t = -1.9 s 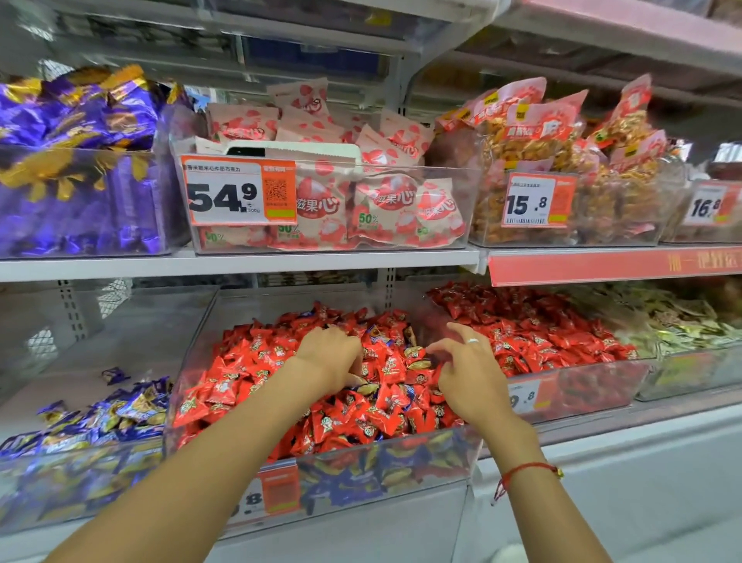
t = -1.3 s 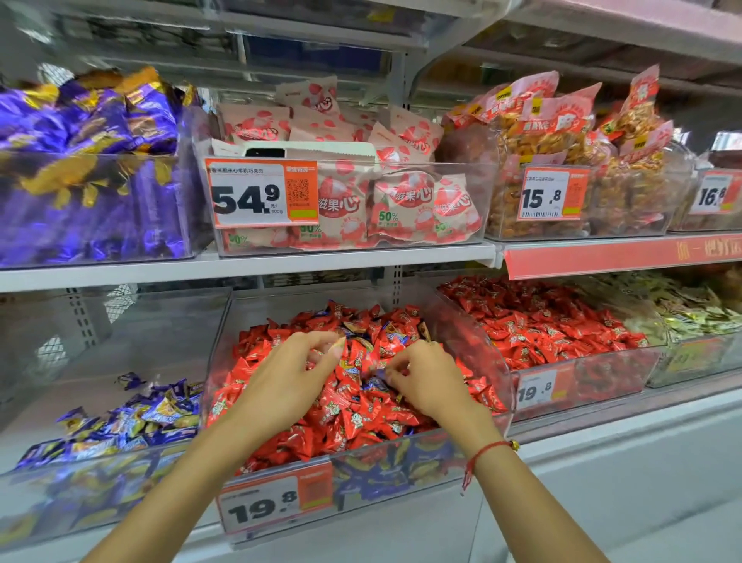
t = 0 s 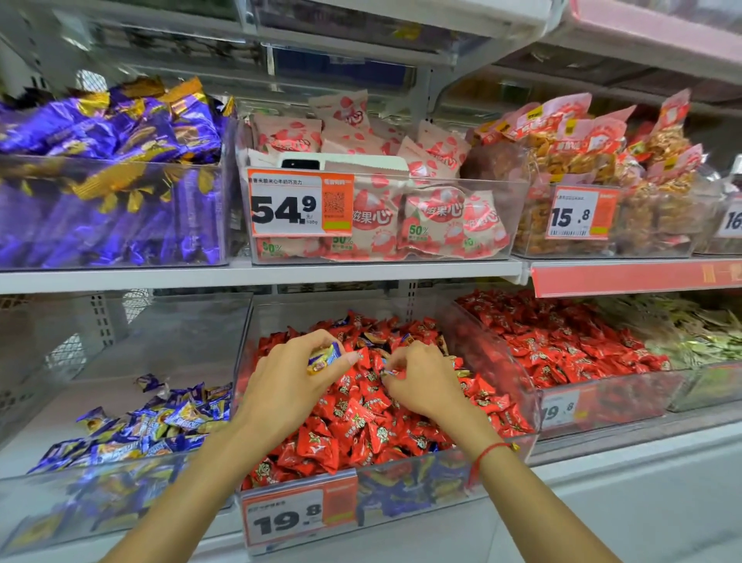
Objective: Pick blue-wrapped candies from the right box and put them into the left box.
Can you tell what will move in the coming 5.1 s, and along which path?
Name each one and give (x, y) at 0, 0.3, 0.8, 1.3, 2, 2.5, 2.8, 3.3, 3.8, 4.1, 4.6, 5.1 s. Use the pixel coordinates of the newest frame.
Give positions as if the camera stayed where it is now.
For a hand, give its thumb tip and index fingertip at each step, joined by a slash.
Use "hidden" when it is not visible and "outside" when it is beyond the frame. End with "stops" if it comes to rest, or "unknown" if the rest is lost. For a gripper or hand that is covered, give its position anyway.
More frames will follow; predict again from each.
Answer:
blue-wrapped candy: (323, 356) (334, 349) (321, 348) (327, 352) (175, 370) hidden hidden hidden hidden hidden hidden hidden
blue-wrapped candy: (390, 374) (369, 341) (338, 338) (345, 338) hidden hidden hidden hidden hidden hidden hidden hidden
blue-wrapped candy: (454, 362) (454, 362) (444, 357) (382, 349) hidden hidden hidden hidden hidden hidden hidden hidden
blue-wrapped candy: hidden hidden hidden hidden hidden hidden hidden (366, 347) (353, 369) (329, 367) (326, 369) (318, 361)
left hand: (359, 351)/(341, 365) (367, 341)/(359, 343) (351, 336)/(346, 347) (359, 336)/(361, 345) (192, 373)/(170, 367) (256, 342)/(247, 326) (325, 390)/(337, 374) (327, 378)/(331, 368) (367, 371)/(366, 359) (326, 342)/(333, 362) (351, 361)/(322, 388) (356, 349)/(321, 378)
right hand: (383, 371)/(383, 370) (370, 341)/(367, 337) (454, 355)/(445, 347) (389, 349)/(388, 347) (416, 390)/(405, 371) (405, 388)/(405, 370) (391, 340)/(381, 328) (362, 352)/(359, 338) (353, 381)/(351, 378) (341, 355)/(338, 357) (420, 348)/(418, 343) (364, 357)/(367, 344)

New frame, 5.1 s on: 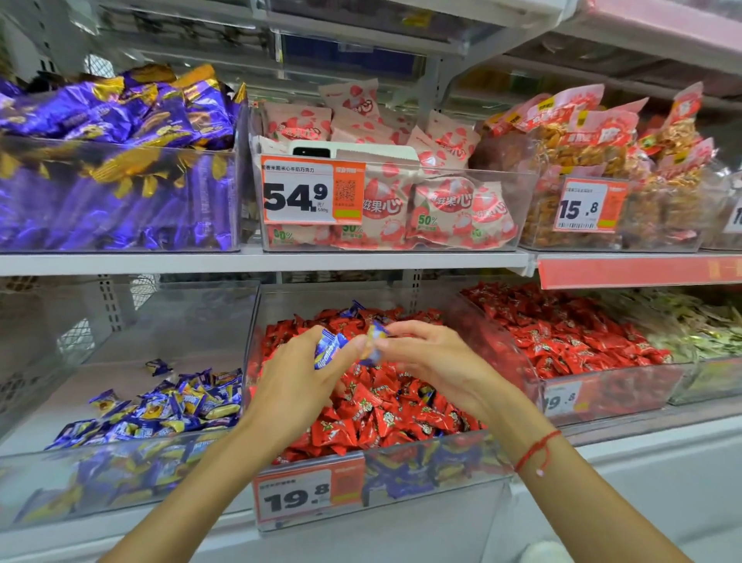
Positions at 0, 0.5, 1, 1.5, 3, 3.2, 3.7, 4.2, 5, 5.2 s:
blue-wrapped candy: (328, 347) (316, 346) (317, 349) (307, 340) hidden hidden hidden hidden hidden hidden
blue-wrapped candy: (373, 344) (330, 371) hidden hidden hidden hidden hidden hidden hidden hidden
blue-wrapped candy: (387, 350) (388, 351) (396, 343) (337, 340) hidden hidden hidden hidden hidden hidden
blue-wrapped candy: hidden hidden hidden hidden hidden hidden (433, 387) (408, 323) (330, 342) (335, 337)
blue-wrapped candy: hidden hidden hidden hidden hidden hidden hidden (440, 388) (388, 358) (373, 348)
left hand: (365, 335)/(330, 364) (341, 334)/(335, 336) (346, 340)/(340, 347) (343, 322)/(328, 346) (215, 343)/(197, 343) (290, 328)/(300, 315) (370, 381)/(381, 368) (393, 337)/(385, 320) (345, 324)/(366, 346) (357, 316)/(385, 319)
right hand: (372, 344)/(375, 332) (384, 353)/(380, 338) (408, 334)/(401, 329) (393, 318)/(382, 311) (446, 344)/(424, 346) (439, 366)/(428, 370) (430, 393)/(419, 384) (412, 316)/(403, 324) (411, 338)/(418, 329) (368, 320)/(363, 328)

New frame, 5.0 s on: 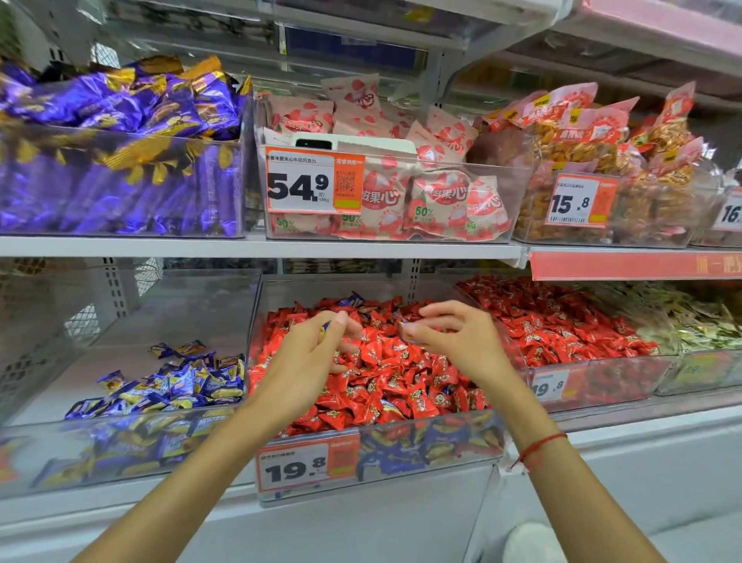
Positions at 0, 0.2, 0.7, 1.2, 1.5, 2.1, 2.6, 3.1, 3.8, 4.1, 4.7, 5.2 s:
blue-wrapped candy: (328, 325) (333, 319) (307, 323) hidden hidden hidden hidden hidden hidden hidden hidden hidden
blue-wrapped candy: (383, 338) (368, 329) (334, 328) (325, 329) (303, 315) hidden hidden hidden hidden hidden hidden hidden
blue-wrapped candy: hidden hidden hidden (397, 331) (333, 311) hidden hidden hidden hidden hidden hidden hidden
blue-wrapped candy: hidden hidden hidden hidden hidden hidden hidden (431, 363) (410, 337) (349, 318) (358, 335) (343, 325)
blue-wrapped candy: hidden hidden hidden hidden hidden hidden hidden hidden (430, 364) (430, 364) (433, 358) (363, 328)
left hand: (343, 308)/(363, 330) (354, 301)/(381, 304) (323, 296)/(334, 315) (349, 316)/(337, 317) (337, 285)/(337, 305) (232, 331)/(223, 326) (432, 405)/(450, 395) (391, 359)/(392, 350) (375, 338)/(383, 324) (360, 312)/(371, 319) (370, 327)/(376, 328) (362, 316)/(354, 335)
right hand: (405, 324)/(413, 316) (365, 304)/(360, 312) (384, 400)/(380, 393) (399, 327)/(398, 318) (346, 319)/(338, 298) (415, 360)/(404, 356) (473, 372)/(455, 364) (465, 354)/(448, 343) (410, 340)/(416, 333) (392, 338)/(388, 336) (418, 339)/(425, 329) (422, 355)/(405, 351)

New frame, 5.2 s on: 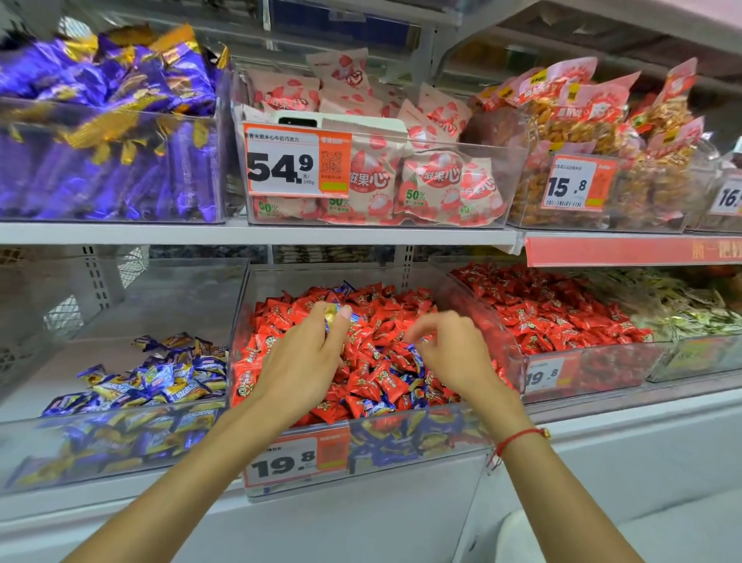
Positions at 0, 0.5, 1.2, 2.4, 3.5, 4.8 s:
blue-wrapped candy: (332, 315) (333, 333) (183, 302) hidden hidden hidden
blue-wrapped candy: (352, 318) (351, 323) (193, 300) hidden hidden hidden
blue-wrapped candy: (415, 358) (416, 329) (203, 282) hidden hidden hidden
blue-wrapped candy: hidden hidden (419, 359) (320, 313) (328, 330) (314, 320)
blue-wrapped candy: hidden hidden hidden hidden (402, 370) (346, 324)
left hand: (351, 305)/(344, 326) (364, 322)/(355, 334) (222, 289)/(197, 281) (339, 311)/(354, 309) (341, 318)/(358, 334) (335, 293)/(356, 326)
right hand: (415, 345)/(398, 341) (411, 334)/(418, 348) (409, 328)/(392, 320) (379, 330)/(372, 320) (427, 358)/(422, 337) (353, 322)/(350, 322)

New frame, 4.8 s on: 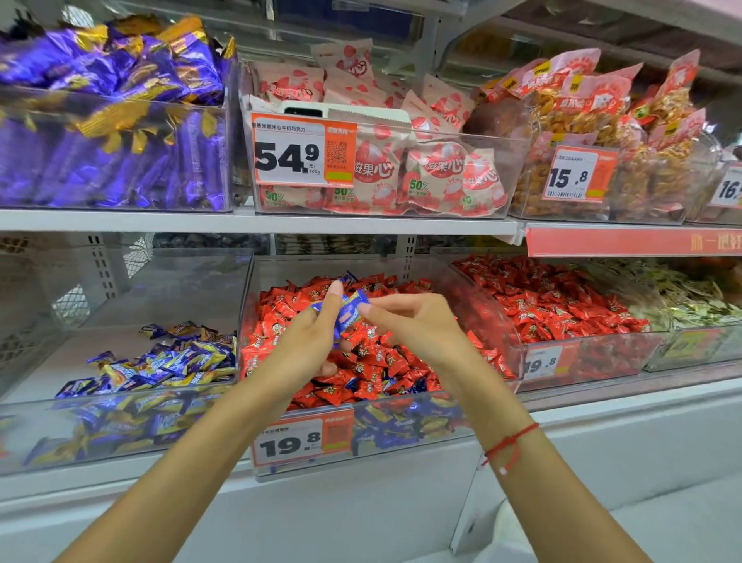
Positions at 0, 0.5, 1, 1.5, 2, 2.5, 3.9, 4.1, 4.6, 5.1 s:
blue-wrapped candy: (319, 308) (295, 306) (304, 314) (303, 315) (301, 316) (302, 309) hidden hidden hidden hidden
blue-wrapped candy: (350, 311) (323, 307) (331, 318) (330, 321) (327, 319) (324, 311) hidden hidden hidden hidden
blue-wrapped candy: hidden hidden hidden hidden (382, 355) (334, 315) hidden hidden hidden hidden
blue-wrapped candy: hidden hidden hidden hidden hidden hidden (381, 353) (392, 348) (337, 292) (288, 278)
left hand: (340, 280)/(360, 313) (327, 289)/(332, 296) (338, 300)/(341, 306) (335, 303)/(339, 309) (333, 299)/(336, 308) (322, 287)/(342, 301) (339, 340)/(353, 326) (346, 332)/(350, 319) (342, 301)/(357, 285) (302, 284)/(315, 280)
right hand: (357, 309)/(354, 308) (380, 392)/(389, 372) (411, 329)/(419, 330) (425, 348)/(414, 349) (366, 368)/(360, 340) (332, 320)/(333, 304) (378, 360)/(370, 335) (385, 352)/(383, 342) (354, 279)/(350, 304) (370, 312)/(363, 313)

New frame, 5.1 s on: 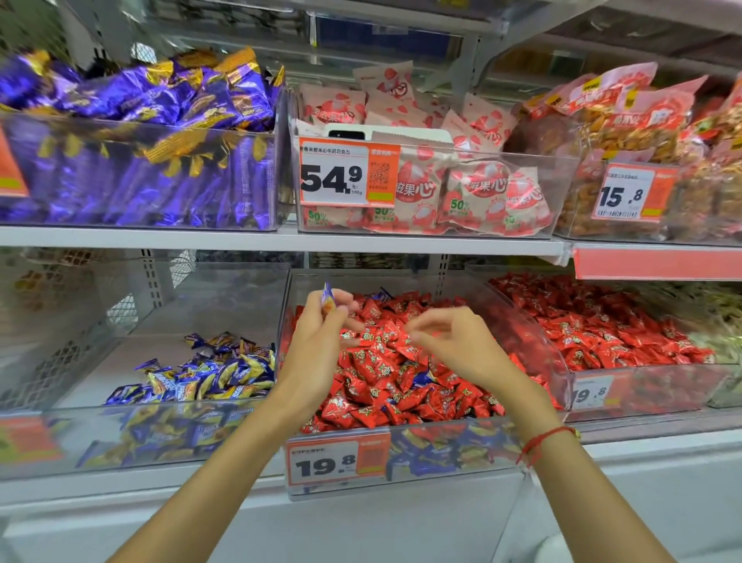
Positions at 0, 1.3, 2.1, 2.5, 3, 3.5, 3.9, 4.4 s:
blue-wrapped candy: (328, 297) (340, 305) (357, 332) (332, 317) (333, 327) (339, 333) hidden hidden
blue-wrapped candy: (423, 378) (423, 378) (389, 334) (356, 322) (358, 334) (361, 340) (354, 343) hidden
blue-wrapped candy: hidden hidden hidden hidden (431, 381) (403, 342) (354, 315) (211, 318)
left hand: (341, 303)/(354, 300) (362, 303)/(362, 334) (377, 326)/(383, 332) (350, 311)/(354, 303) (353, 322)/(349, 319) (356, 329)/(347, 314) (330, 292)/(365, 325) (222, 318)/(214, 305)
right hand: (406, 333)/(400, 333) (414, 317)/(410, 321) (393, 331)/(392, 334) (421, 359)/(415, 351) (426, 369)/(426, 374) (415, 341)/(413, 336) (370, 313)/(366, 305) (343, 392)/(341, 345)

